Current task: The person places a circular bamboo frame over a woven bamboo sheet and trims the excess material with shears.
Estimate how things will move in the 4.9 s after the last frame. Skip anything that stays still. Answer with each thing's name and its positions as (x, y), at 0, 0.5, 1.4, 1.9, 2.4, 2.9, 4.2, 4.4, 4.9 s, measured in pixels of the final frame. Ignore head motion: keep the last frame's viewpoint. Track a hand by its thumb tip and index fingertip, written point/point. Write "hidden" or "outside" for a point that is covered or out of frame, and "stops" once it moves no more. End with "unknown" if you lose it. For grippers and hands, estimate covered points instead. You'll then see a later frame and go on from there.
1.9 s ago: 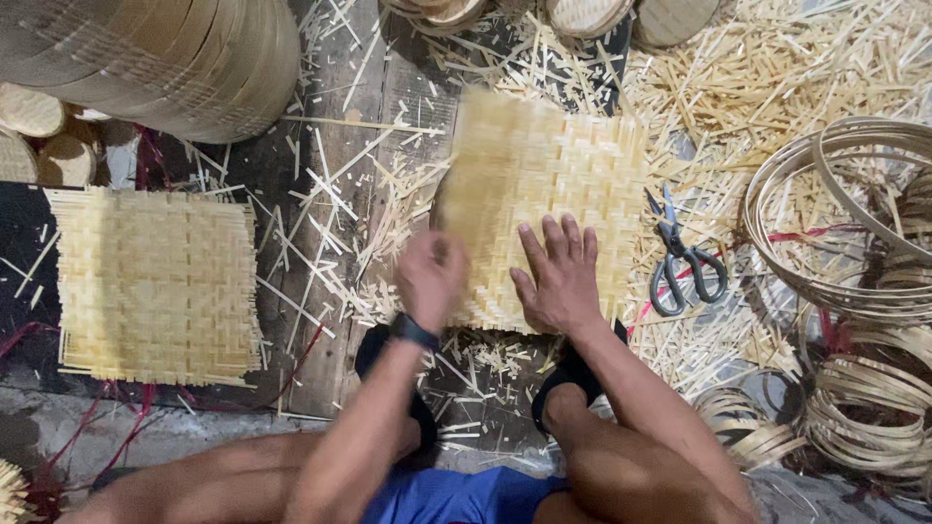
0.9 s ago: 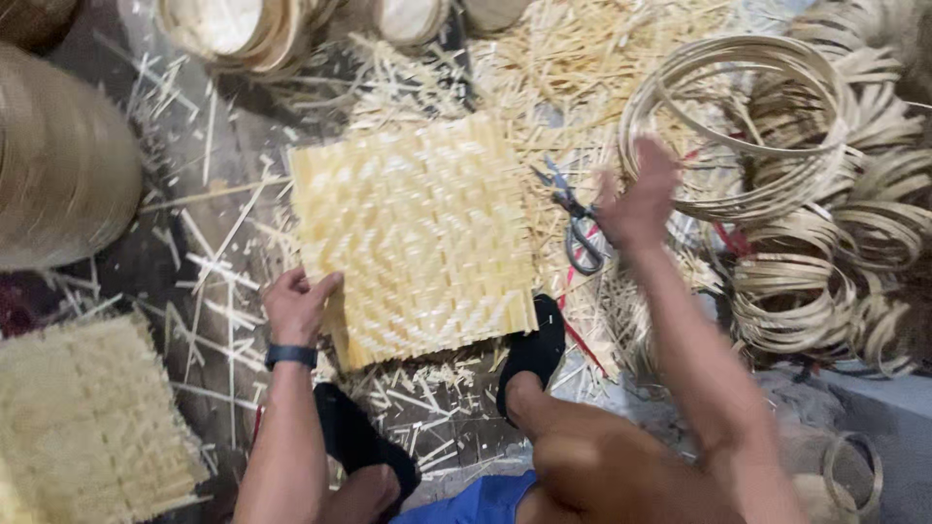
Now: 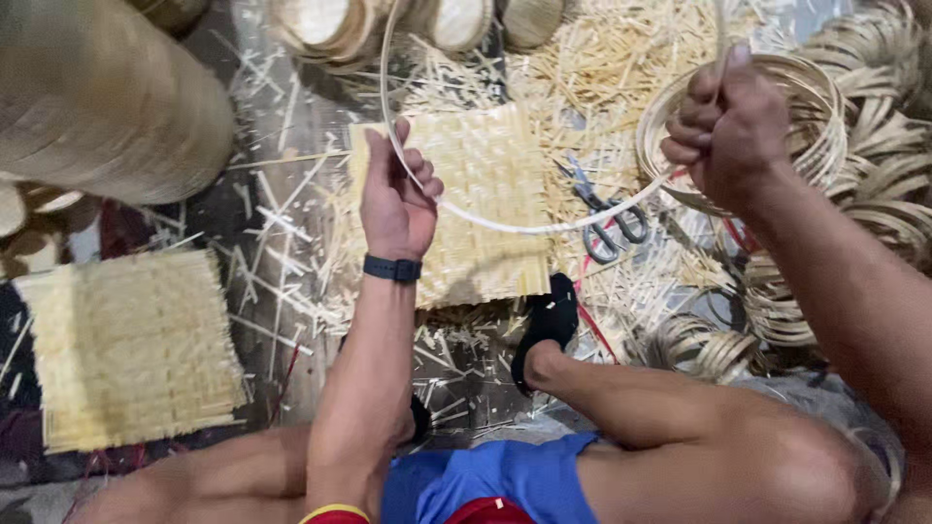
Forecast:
circular bamboo hoop: (550, 73) (485, 137) (450, 176) (456, 197) (455, 231) (435, 212) (443, 229) stops
left hand: (367, 138)/(407, 128) (331, 197)/(363, 229) (312, 208)/(337, 221) (323, 224)/(340, 247) (337, 237)/(349, 255) (323, 237)/(337, 231) (364, 255)/(357, 251) stops
right hand: (746, 44)/(705, 98) (627, 88)/(604, 125) (572, 150)/(541, 164) (566, 150)/(554, 182) (544, 156)/(555, 189) (513, 193)/(519, 182) (514, 215)/(520, 210) stops

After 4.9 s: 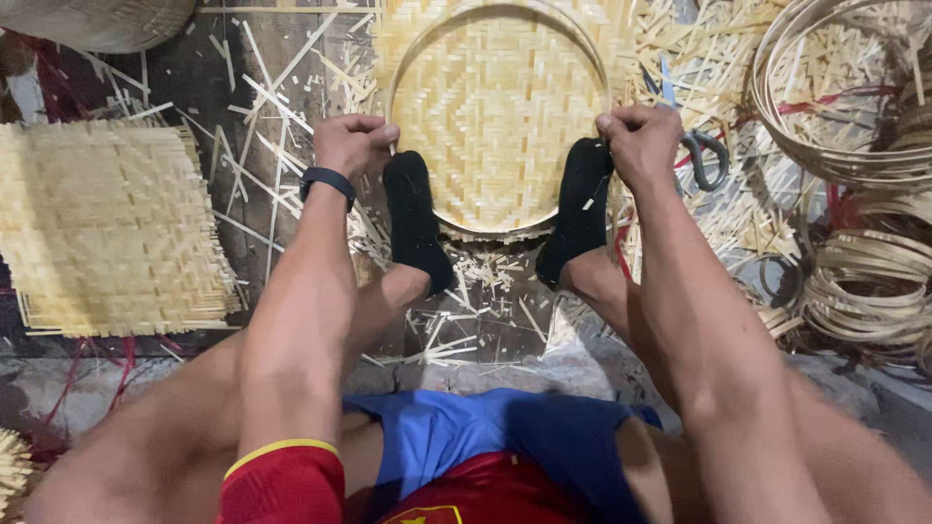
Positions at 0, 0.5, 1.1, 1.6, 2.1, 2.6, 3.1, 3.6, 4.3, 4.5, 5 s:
woven bamboo sheet: (499, 114) (512, 111) (509, 103) (508, 110) (501, 118) (506, 121) (485, 122) (499, 87) (497, 77) (496, 136) (494, 149)
circular bamboo hoop: (499, 118) (512, 125) (506, 123) (503, 125) (496, 129) (504, 128) (485, 124) (498, 89) (496, 77) (496, 138) (494, 149)
left hand: (393, 128)/(386, 125) (507, 10)/outside outside/(503, 3) outside/(483, 24) outside/(484, 0) (398, 61)/(407, 106) (391, 46)/(376, 86) (347, 74)/(333, 84) (316, 66)/(363, 61) (350, 82)/(403, 95) (469, 172)/(429, 130)
right hand: (604, 117)/(609, 117) (455, 232)/(451, 181) (531, 4)/outside (599, 7)/(608, 20) (609, 15)/(604, 37) (420, 18)/(465, 44) (533, 9)/outside (744, 171)/(747, 174) (675, 77)/(626, 79) (628, 108)/(596, 126) (503, 134)/(503, 72)

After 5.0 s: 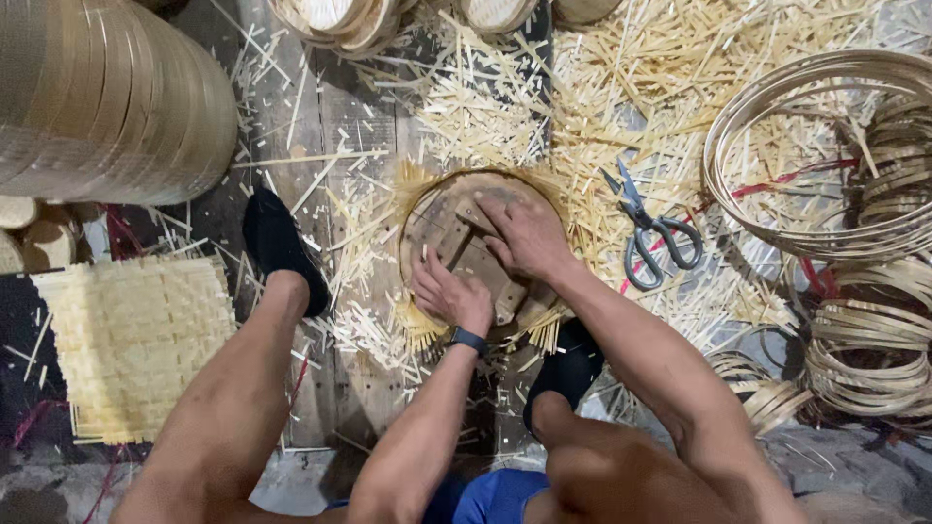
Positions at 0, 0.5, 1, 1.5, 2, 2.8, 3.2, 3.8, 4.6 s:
metal shears with gray handles: (645, 223) (645, 223) (655, 220) (651, 236) (563, 276) (592, 253) (601, 244) (599, 238) (590, 222)
left hand: (465, 275)/(425, 243) (465, 271)/(446, 230) (538, 253)/(486, 210) (536, 270)/(497, 214) (531, 275)/(497, 217) (517, 291)/(512, 227) (506, 301)/(521, 238) (533, 268)/(481, 231) (526, 301)/(502, 239)
right hand: (488, 243)/(481, 194) (513, 249)/(518, 217) (655, 272)/(687, 243) (651, 276)/(670, 254) (552, 289)/(554, 296) (591, 264)/(613, 267) (598, 254)/(620, 253) (596, 254)/(617, 237) (603, 244)/(617, 240)

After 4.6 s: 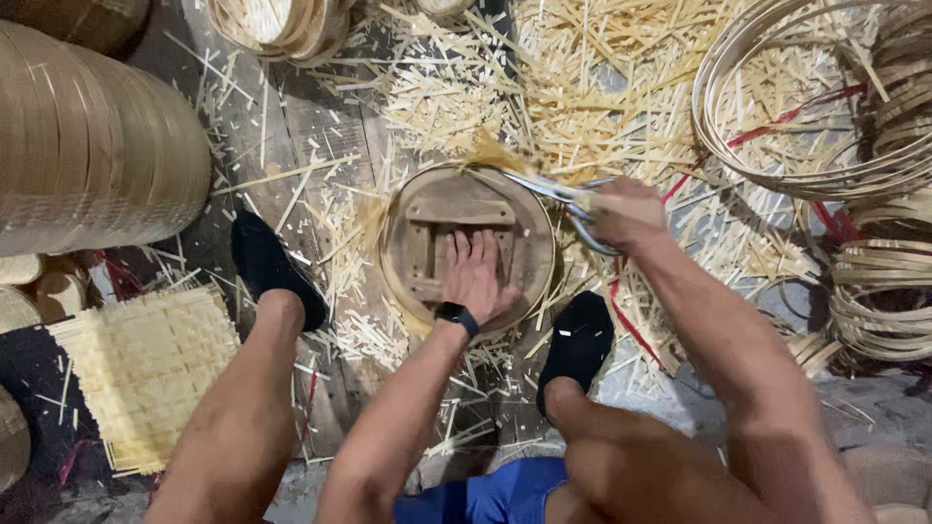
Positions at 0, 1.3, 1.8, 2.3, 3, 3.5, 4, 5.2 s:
metal shears with gray handles: (572, 198) (548, 193) (544, 192) (549, 206) (581, 195) (581, 243) (581, 220) (565, 196)
left hand: (517, 288)/(484, 229) (525, 253)/(460, 211) (519, 286)/(488, 218) (510, 308)/(504, 237) (493, 312)/(511, 261) (522, 271)/(492, 232) (530, 253)/(475, 222) (498, 308)/(501, 254)
right hand: (590, 218)/(606, 212) (563, 212)/(590, 194) (566, 210)/(588, 202) (568, 227)/(592, 204) (595, 220)/(618, 215) (589, 261)/(615, 256) (591, 242)/(619, 219) (588, 212)/(609, 203)

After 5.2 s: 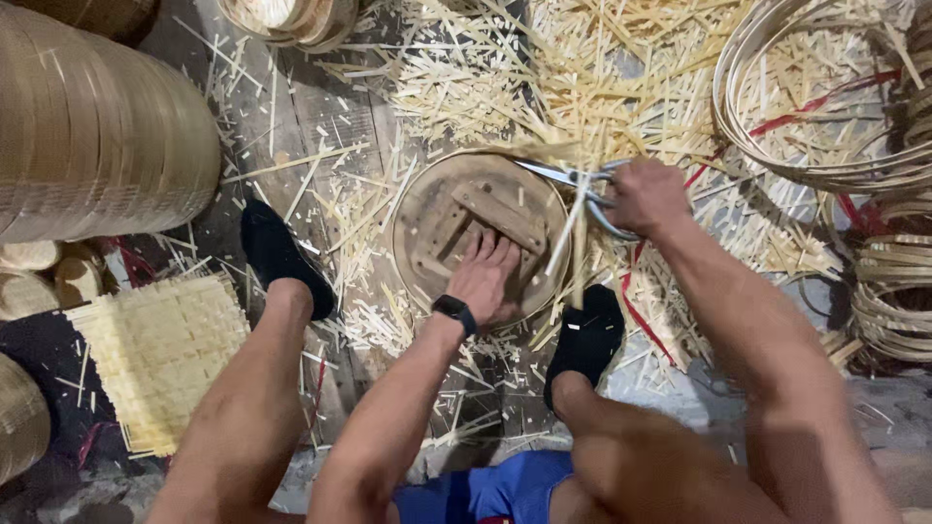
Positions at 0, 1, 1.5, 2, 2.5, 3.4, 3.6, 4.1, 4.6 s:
woven bamboo sheet: (479, 239) (480, 246) (479, 249) (479, 249) (488, 249) (476, 253) (477, 253) (475, 251) (477, 219)
circular bamboo hoop: (479, 239) (480, 246) (479, 249) (479, 249) (488, 249) (476, 253) (477, 253) (475, 251) (477, 219)
round wooden mold: (479, 239) (480, 247) (479, 250) (479, 250) (491, 251) (474, 256) (475, 256) (477, 253) (478, 219)
metal shears with gray handles: (581, 182) (561, 175) (664, 274) (648, 147) (626, 191) stops
left hand: (510, 296)/(514, 241) (482, 293)/(509, 273) (491, 309)/(509, 276) (496, 265)/(484, 267) (532, 177)/(521, 172) (418, 193)/(410, 189) (414, 196)/(405, 193) (395, 268)/(392, 270) (463, 305)/(460, 306)
right hand: (605, 199)/(628, 189) (587, 191)/(614, 187) (667, 284)/(682, 282) (636, 165)/(666, 175) (564, 245)/(570, 249) (550, 275)/(559, 268) (551, 274)/(560, 267) (551, 270)/(557, 271) (557, 259)/(561, 264)

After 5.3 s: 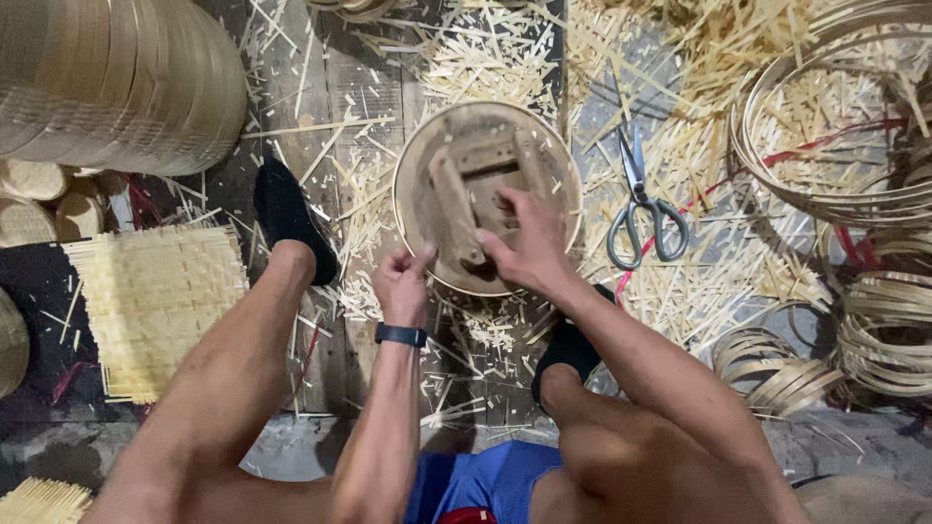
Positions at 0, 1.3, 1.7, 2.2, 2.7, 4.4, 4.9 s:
woven bamboo sheet: (486, 199) (472, 201) (490, 204) (477, 193) (450, 191) outside outside
circular bamboo hoop: (486, 199) (472, 201) (490, 204) (477, 193) (450, 191) outside outside
round wooden mold: (486, 198) hidden hidden hidden (477, 240) stops
left hand: (431, 248)/(413, 246) (372, 139)/(383, 164) (536, 243)/(520, 203) (510, 285)/(528, 257) (464, 257)/(469, 250) outside outside
right hand: (476, 233)/(504, 194) (579, 275)/(563, 282) (575, 288)/(577, 289) stops

